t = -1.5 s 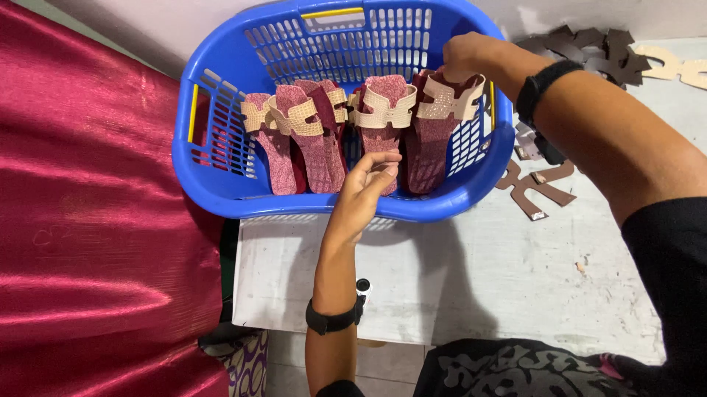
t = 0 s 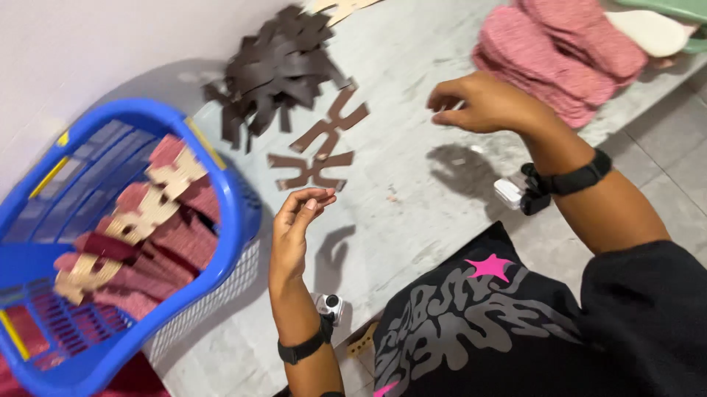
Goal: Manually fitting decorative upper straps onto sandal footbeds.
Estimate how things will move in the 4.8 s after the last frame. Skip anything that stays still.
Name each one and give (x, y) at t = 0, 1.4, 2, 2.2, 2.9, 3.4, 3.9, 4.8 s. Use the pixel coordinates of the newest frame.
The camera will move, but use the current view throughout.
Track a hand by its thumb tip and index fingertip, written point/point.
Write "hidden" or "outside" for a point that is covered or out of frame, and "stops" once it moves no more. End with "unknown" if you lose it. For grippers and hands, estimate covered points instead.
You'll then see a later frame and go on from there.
pink patterned sandal footbed: (585, 33) outside (375, 107) (358, 114) (328, 135) (328, 138) (363, 120) (430, 154)
cream H-shaped strap: (340, 7) (340, 7) (340, 7) (340, 7) (342, 11) (359, 14) outside (407, 93)
left hand: (312, 200)/(322, 194) (463, 104)/(462, 97) (358, 123)/(369, 108) (338, 134)/(356, 117) (319, 140)/(341, 135) (327, 138)/(340, 131) (359, 115)/(374, 106) (381, 132)/(402, 115)
right hand: (435, 124)/(432, 111) (577, 32)/(598, 7) (430, 146)/(427, 123) (415, 147)/(408, 126) (346, 10)/(344, 0) (370, 13)/(371, 8) (395, 2)/(388, 11) (426, 97)/(426, 103)

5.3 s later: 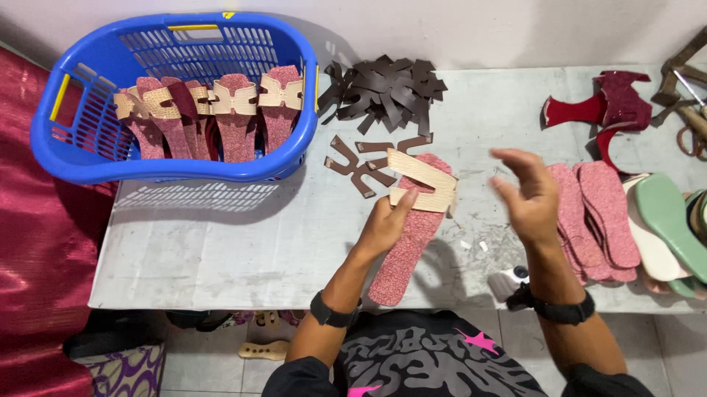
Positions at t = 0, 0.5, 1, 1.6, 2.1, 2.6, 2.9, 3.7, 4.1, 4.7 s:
pink patterned sandal footbed: (413, 232) (387, 230) (395, 220) (421, 237) (421, 235) (418, 234) (418, 236) (408, 196) (406, 192) (409, 196)
cream H-shaped strap: (431, 185) (408, 193) (423, 194) (438, 202) (428, 201) (421, 199) (419, 201) (409, 211) (421, 219) (416, 231)
left hand: (412, 192)/(427, 197) (402, 218)/(401, 200) (404, 212)/(403, 198) (392, 200)/(370, 162) (412, 198)/(398, 161) (410, 197)/(409, 172) (406, 197)/(407, 177) (385, 193)/(384, 181) (383, 209)/(396, 204) (397, 213)/(398, 212)
right hand: (499, 177)/(513, 147) (415, 197)/(421, 175) (425, 184)/(426, 180) (436, 190)/(435, 189) (432, 198)/(434, 193) (429, 197)/(431, 192) (428, 197)/(428, 191) (439, 186)/(446, 164) (446, 197)/(447, 178) (445, 221)/(434, 210)

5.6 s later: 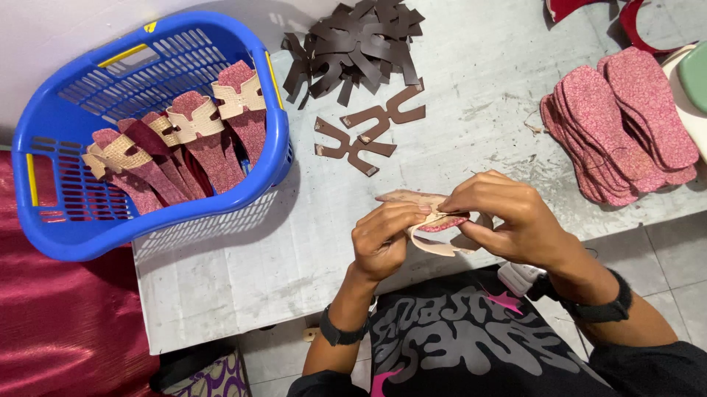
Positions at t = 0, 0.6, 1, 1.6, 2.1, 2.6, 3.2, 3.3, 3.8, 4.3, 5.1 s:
pink patterned sandal footbed: (425, 210) (417, 247) (421, 259) (424, 239) (423, 248) (426, 249) (448, 235) (455, 233) (510, 211) (532, 190) (582, 193)
cream H-shaped strap: (444, 240) (445, 237) (449, 242) (453, 223) (454, 232) (456, 231) (474, 214) (478, 211) (534, 194) (558, 175) (586, 187)
left hand: (408, 218)/(420, 216) (429, 207)/(424, 196) (419, 219)/(419, 203) (416, 222)/(397, 192) (410, 219)/(415, 205) (415, 224)/(420, 214) (450, 219)/(446, 202) (456, 211)/(454, 197) (509, 187)/(512, 180) (531, 167)/(530, 169) (584, 154)/(567, 147)
right hand: (460, 224)/(449, 208) (444, 219)/(434, 203) (447, 224)/(436, 213) (466, 203)/(456, 191) (468, 215)/(458, 200) (470, 216)/(460, 202) (485, 201)/(474, 186) (489, 196)/(478, 183) (552, 179)/(532, 168) (588, 163)/(567, 152) (593, 161)/(576, 134)

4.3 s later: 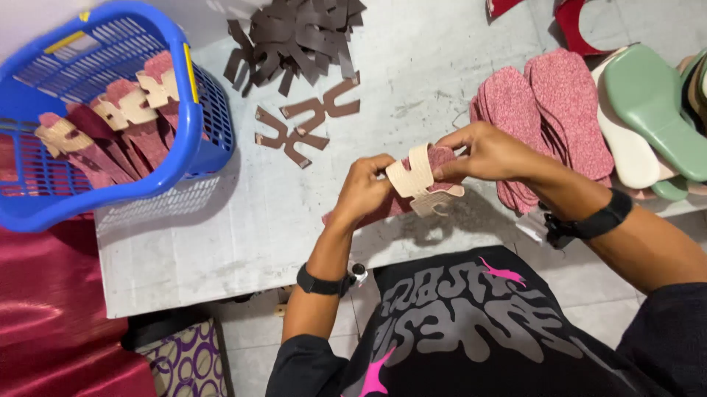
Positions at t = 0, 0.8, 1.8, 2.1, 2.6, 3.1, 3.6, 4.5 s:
pink patterned sandal footbed: (395, 196) (420, 205) (426, 186) (427, 184) (433, 181) (440, 189) (429, 192) (439, 211)
cream H-shaped strap: (421, 183) (425, 200) (396, 156) (395, 160) (400, 161) (406, 168) (402, 174) (411, 192)
left hand: (402, 173)/(403, 174) (421, 168)/(419, 157) (376, 137)/(383, 133) (374, 146)/(382, 143) (378, 151)/(387, 147) (383, 164)/(390, 159) (381, 162)/(386, 156) (396, 180)/(402, 173)
right hand: (439, 174)/(427, 161) (428, 175)/(416, 146) (436, 169)/(440, 134) (433, 154)/(431, 133) (431, 149)/(429, 139) (436, 155)/(432, 149) (428, 163)/(427, 154) (429, 182)/(423, 184)

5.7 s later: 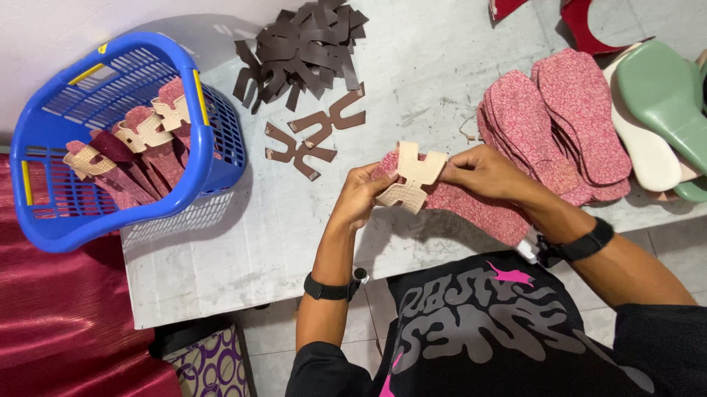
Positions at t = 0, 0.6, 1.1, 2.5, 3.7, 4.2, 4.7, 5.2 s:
pink patterned sandal footbed: (451, 196) (453, 182) (443, 151) (426, 171) (401, 177) (423, 151) (426, 156) (426, 162)
cream H-shaped strap: (411, 178) (421, 162) (432, 103) (424, 176) (409, 151) (404, 124) (410, 132) (416, 148)
left hand: (396, 176)/(402, 168) (390, 157)/(402, 158) (423, 142)/(417, 121) (401, 177)/(406, 165) (393, 163)/(396, 156) (395, 142)/(391, 140) (402, 152)/(398, 147) (403, 158)/(394, 140)
right hand: (439, 173)/(444, 184) (443, 154)/(433, 157) (456, 120)/(443, 116) (437, 166)/(427, 153) (457, 108)/(433, 117) (433, 124)/(429, 120) (435, 127)/(429, 120) (433, 131)/(426, 128)

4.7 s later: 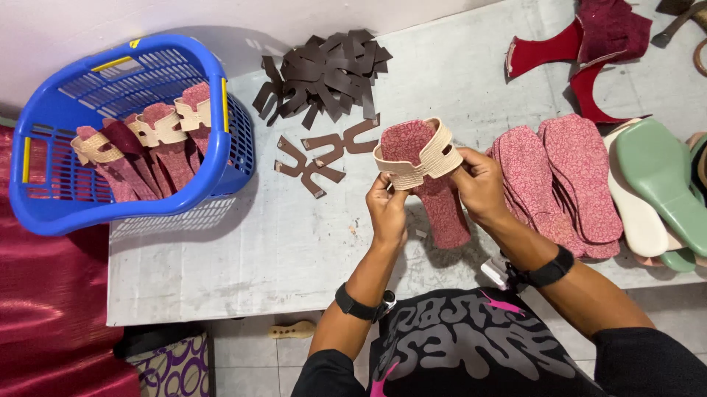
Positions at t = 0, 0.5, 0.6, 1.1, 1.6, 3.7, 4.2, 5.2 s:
pink patterned sandal footbed: (432, 187) (431, 193) (431, 195) (455, 221) (438, 246) hidden (104, 152) (48, 179)
cream H-shaped strap: (419, 163) (423, 179) (427, 176) (432, 210) (411, 240) hidden (88, 139) (26, 164)
left hand: (409, 180)/(406, 175) (411, 186)/(404, 168) (411, 185)/(408, 176) (381, 200)/(395, 178) (388, 229)/(388, 222) (103, 235)/(116, 230) (120, 240)/(131, 235) (232, 220)/(245, 220)
right hand: (444, 162)/(438, 154) (442, 165)/(435, 162) (445, 167)/(437, 166) (442, 195)/(440, 201) (420, 226)/(416, 226) unknown

